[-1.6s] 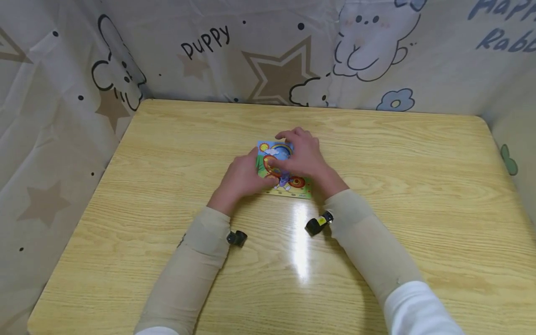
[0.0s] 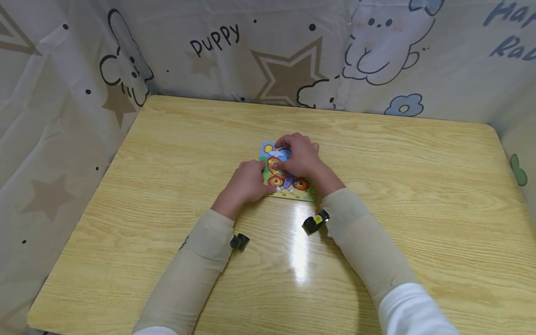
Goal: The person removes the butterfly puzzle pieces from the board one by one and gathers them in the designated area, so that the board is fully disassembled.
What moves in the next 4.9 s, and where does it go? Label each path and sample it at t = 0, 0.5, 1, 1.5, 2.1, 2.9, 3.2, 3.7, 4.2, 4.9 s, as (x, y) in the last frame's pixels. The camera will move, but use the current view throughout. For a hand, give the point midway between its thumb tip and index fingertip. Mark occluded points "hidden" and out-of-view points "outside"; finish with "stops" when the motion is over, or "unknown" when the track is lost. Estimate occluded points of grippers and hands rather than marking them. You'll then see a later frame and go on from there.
sun puzzle piece: (273, 154) (273, 153) (273, 152) (272, 151) (274, 152) (275, 151) (277, 150) (284, 146) (302, 145) (322, 149)
right hand: (273, 155) (274, 154) (280, 153) (280, 152) (279, 153) (279, 154) (280, 153) (288, 148) (306, 148) (326, 151)

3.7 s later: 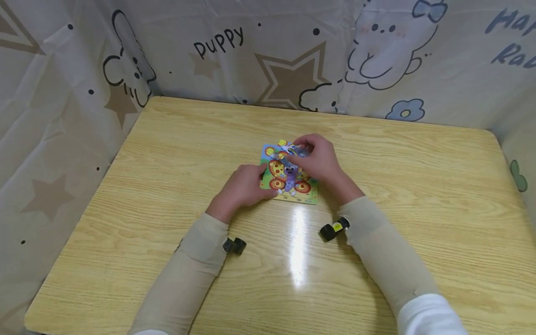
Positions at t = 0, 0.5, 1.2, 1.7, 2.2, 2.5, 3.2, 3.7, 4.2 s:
sun puzzle piece: (286, 149) (304, 148) (324, 152) (333, 154) (337, 155) stops
right hand: (290, 151) (308, 151) (328, 154) (338, 156) (341, 157) (342, 156) (327, 156) (307, 158) (294, 158)

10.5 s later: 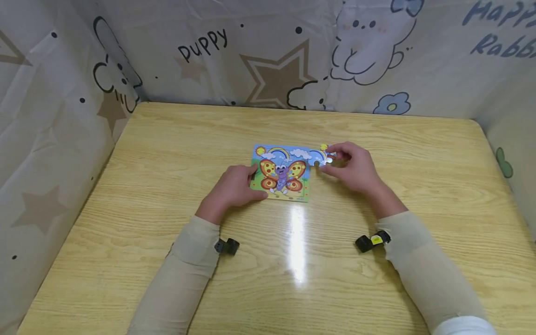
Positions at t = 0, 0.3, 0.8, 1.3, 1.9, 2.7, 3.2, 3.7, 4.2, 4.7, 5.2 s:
rainbow puzzle piece: (318, 157) (329, 156) (342, 153) (352, 152) stops
right hand: (322, 161) (332, 160) (347, 157) (354, 154) (354, 155) (354, 155) (352, 154) (339, 156) (318, 159) (302, 159) (297, 161)

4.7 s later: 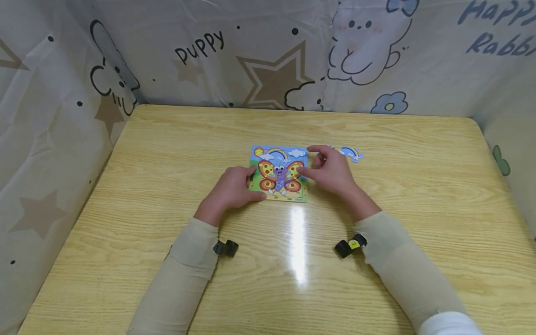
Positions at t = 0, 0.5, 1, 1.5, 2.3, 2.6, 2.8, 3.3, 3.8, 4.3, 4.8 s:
cloud puzzle piece: (296, 157) (296, 157) (296, 157) (296, 157) (295, 156) (294, 160) (295, 161) (296, 165) (308, 170) (324, 169) (340, 168)
right hand: (301, 160) (295, 161) (296, 162) (297, 162) (294, 161) (293, 165) (293, 167) (296, 169) (308, 172) (324, 172) (340, 171)

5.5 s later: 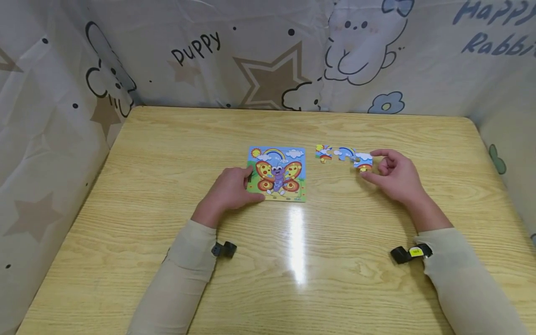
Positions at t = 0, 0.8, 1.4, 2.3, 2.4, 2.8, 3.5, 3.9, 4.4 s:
cloud puzzle piece: (363, 162) (374, 158) stops
right hand: (362, 165) (372, 160) (370, 160) (348, 160) (343, 161) (326, 162) (300, 165) (282, 167) (267, 170)

